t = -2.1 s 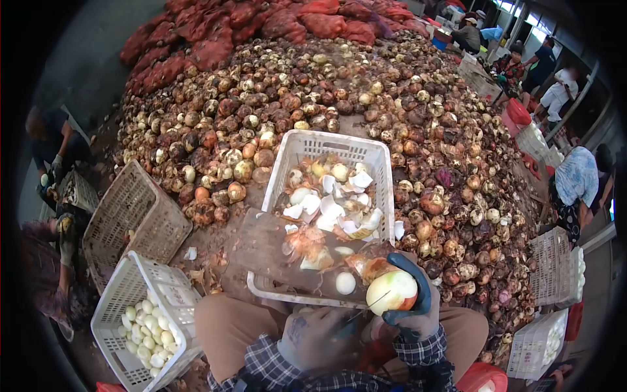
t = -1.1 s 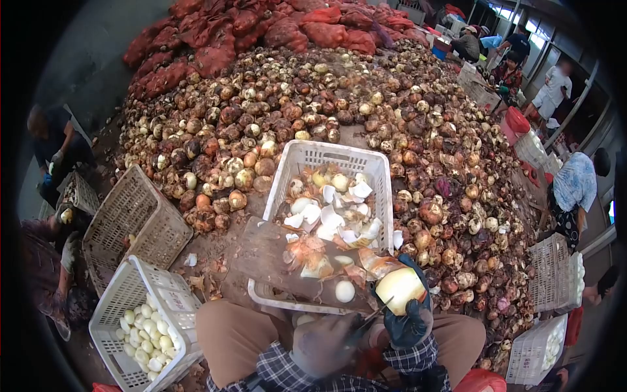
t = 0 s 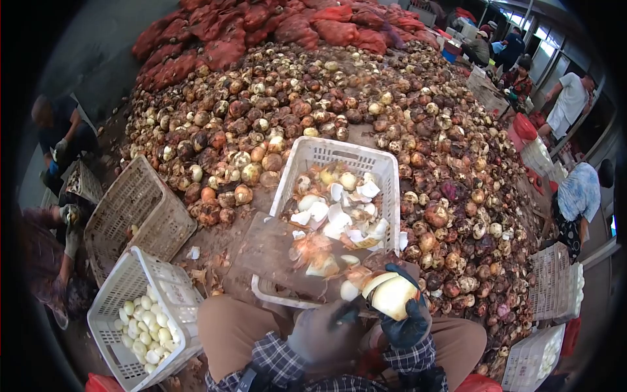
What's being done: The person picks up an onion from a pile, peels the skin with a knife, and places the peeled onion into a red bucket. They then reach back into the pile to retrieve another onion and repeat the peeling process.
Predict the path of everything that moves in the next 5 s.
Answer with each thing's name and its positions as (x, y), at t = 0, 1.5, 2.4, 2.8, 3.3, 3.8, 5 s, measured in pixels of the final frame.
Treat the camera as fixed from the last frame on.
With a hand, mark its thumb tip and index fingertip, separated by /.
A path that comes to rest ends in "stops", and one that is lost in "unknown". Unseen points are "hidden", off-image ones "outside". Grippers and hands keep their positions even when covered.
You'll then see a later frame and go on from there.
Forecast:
large pale onion: (393, 296) (390, 299) (403, 296) (402, 296) (393, 298) (400, 289) (376, 303)
small knife: (361, 306) (346, 279) (378, 303) (379, 309) (362, 311) (367, 313) (355, 290)
left hand: (351, 322)/(352, 307) (352, 295)/(342, 272) (359, 333)/(364, 294) (355, 334)/(364, 298) (348, 322)/(353, 301) (359, 328)/(360, 300) (355, 307)/(351, 293)
right hand: (412, 307)/(395, 269) (409, 301)/(391, 270) (414, 314)/(415, 262) (411, 312)/(410, 265) (401, 319)/(401, 268) (416, 296)/(403, 262) (372, 309)/(382, 274)

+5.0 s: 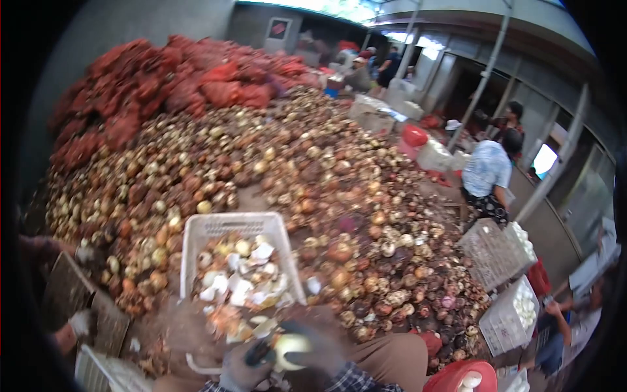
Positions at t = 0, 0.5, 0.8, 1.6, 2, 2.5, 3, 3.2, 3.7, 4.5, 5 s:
large pale onion: (291, 351) (297, 352) (289, 353) (288, 357) (293, 348) (302, 341) (316, 336) (316, 336) (303, 341) (298, 346) (303, 336)
small knife: (266, 346) (267, 338) (261, 336) (254, 331) (281, 354) (299, 363) (296, 362) (293, 360) (286, 355) (276, 359) (291, 354)
left hand: (273, 359)/(265, 349) (278, 356)/(269, 347) (273, 353)/(266, 340) (265, 349)/(259, 343) (285, 367)/(273, 350) (297, 380)/(282, 356) (290, 376)/(272, 351) (291, 378)/(275, 351) (286, 374)/(273, 350) (277, 370)/(278, 364) (292, 375)/(276, 351)
right hand: (289, 357)/(286, 325) (298, 361)/(291, 328) (295, 359)/(281, 329) (296, 354)/(276, 333) (299, 346)/(287, 323) (309, 342)/(304, 322) (326, 331)/(318, 320) (326, 332)/(318, 319) (312, 342)/(304, 312) (303, 343)/(292, 324) (315, 325)/(300, 320)

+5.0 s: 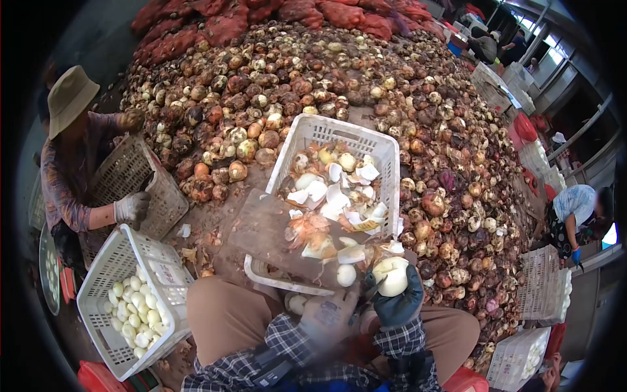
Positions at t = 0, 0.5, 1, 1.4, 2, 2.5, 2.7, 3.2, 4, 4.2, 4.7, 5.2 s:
large pale onion: (392, 277) (376, 285) (378, 283) (371, 271) (391, 280) (416, 288) (438, 296) (503, 383) hidden hidden hidden hidden
small knife: (369, 292) (350, 292) (344, 281) (336, 279) (332, 261) (337, 254) (317, 246) (307, 241) (303, 238) (307, 252) (318, 242) (328, 239)
left hand: (358, 315)/(355, 283) (350, 301)/(346, 282) (349, 296)/(352, 284) (349, 293)/(349, 279) (349, 286)/(353, 273) (347, 268)/(349, 262) (329, 248)/(329, 236) (324, 241)/(322, 226) (317, 236)/(317, 226) (323, 244)/(323, 232) (330, 236)/(332, 231) (336, 241)/(335, 233)
right hand: (412, 270)/(396, 258) (381, 290)/(385, 260) (383, 287)/(381, 254) (377, 279)/(390, 260) (411, 284)/(390, 251) (442, 271)/(394, 251) (465, 280)/(422, 255) (516, 391)/(510, 366) outside (499, 378)/(502, 374) (507, 219)/(502, 211) (396, 262)/(397, 258)

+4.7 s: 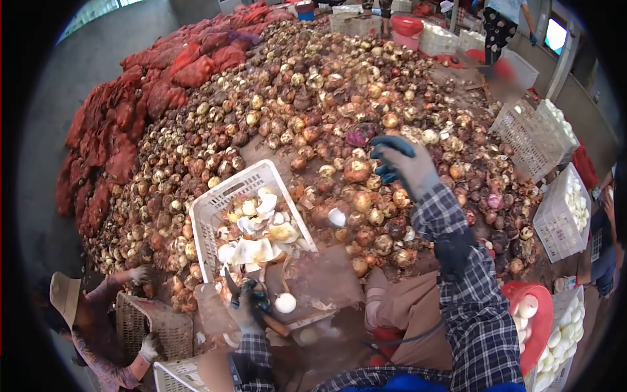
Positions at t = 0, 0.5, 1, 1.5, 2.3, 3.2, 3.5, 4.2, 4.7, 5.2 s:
small knife: (245, 299) (247, 293) (247, 293) (253, 295) (252, 288) (286, 284) (282, 275) (232, 308) (294, 314) (301, 311)
yellow-brown onion: hidden hidden hidden (367, 218) (312, 279) (307, 297) (310, 295) (299, 294) (305, 290) (300, 291)
left hand: (248, 289)/(251, 283) (254, 290)/(254, 283) (253, 291)/(252, 285) (258, 289)/(254, 283) (265, 294)/(251, 282) (307, 297)/(296, 276) (299, 287)/(294, 278) (238, 314)/(244, 296) (303, 327)/(287, 309) (308, 326)/(294, 315)
right hand: (382, 150)/(377, 144) (351, 252)/(354, 245) (350, 262)/(358, 250) (361, 207)/(362, 198) (329, 259)/(306, 259) (309, 315)/(302, 273) (310, 314)/(306, 270) (301, 309)/(302, 267) (311, 310)/(301, 266) (306, 312)/(298, 271)

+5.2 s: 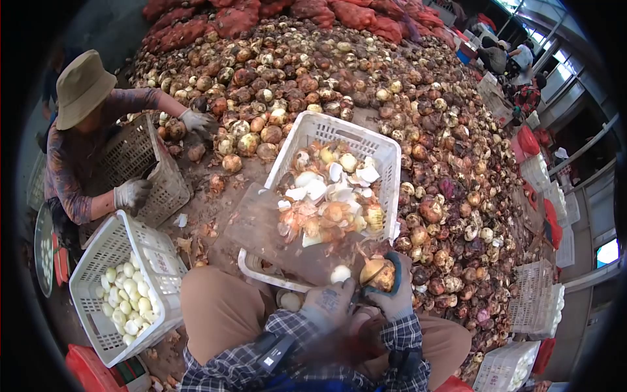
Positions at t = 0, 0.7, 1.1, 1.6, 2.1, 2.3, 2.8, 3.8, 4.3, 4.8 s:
small knife: (358, 289) (357, 267) (349, 275) (352, 289) (355, 303) (366, 305) (369, 295) (353, 295) (352, 285) (361, 262)
yellow-brown onion: (378, 273) (376, 273) (389, 283) (386, 285) (383, 286) (382, 285) (381, 285) (381, 283) (391, 285) (387, 288)
left hand: (354, 306)/(346, 287) (352, 291)/(346, 281) (333, 293)/(329, 290) (349, 300)/(335, 289) (355, 311)/(348, 293) (369, 319)/(357, 298) (369, 315)/(354, 300) (351, 312)/(343, 302) (355, 304)/(349, 300) (362, 283)/(361, 265)
right hand: (367, 294)/(391, 257) (364, 294)/(389, 256) (379, 291)/(399, 270) (354, 287)/(362, 264) (403, 272)/(397, 264) (408, 274)/(396, 266) (405, 277)/(394, 267) (404, 271)/(395, 265) (382, 297)/(409, 265) (429, 277)/(388, 263)

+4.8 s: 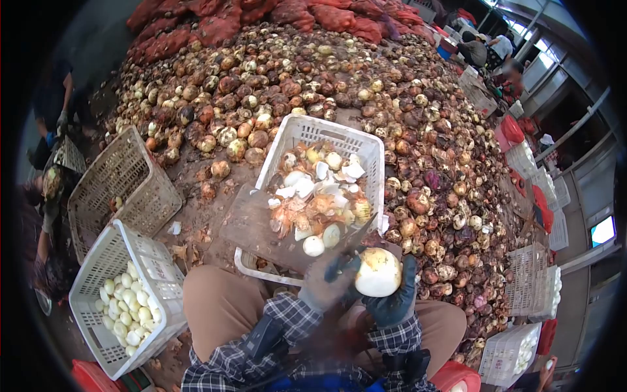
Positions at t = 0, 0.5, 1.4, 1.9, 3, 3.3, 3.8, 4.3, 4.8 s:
small knife: (351, 249) (340, 253) (366, 295) (373, 292) (355, 284) (348, 282) (343, 279) (338, 276) (334, 275)
yellow-brown onion: (378, 272) (395, 273) (403, 270) (406, 267) (387, 272) (383, 271) (381, 272) (375, 271) (365, 269)
left hand: (354, 268)/(351, 252) (341, 281)/(347, 244) (347, 327)/(356, 289) (353, 323)/(353, 288) (331, 307)/(336, 269) (335, 308)/(337, 268) (338, 298)/(341, 268) (340, 286)/(336, 266) (336, 282)/(331, 264)
right hand: (418, 260)/(378, 249) (406, 292)/(400, 245) (395, 293)/(421, 242) (419, 278)/(414, 247) (398, 274)/(389, 257) (389, 281)/(391, 253) (389, 277)/(386, 257) (361, 288)/(391, 250) (354, 278)/(378, 252)

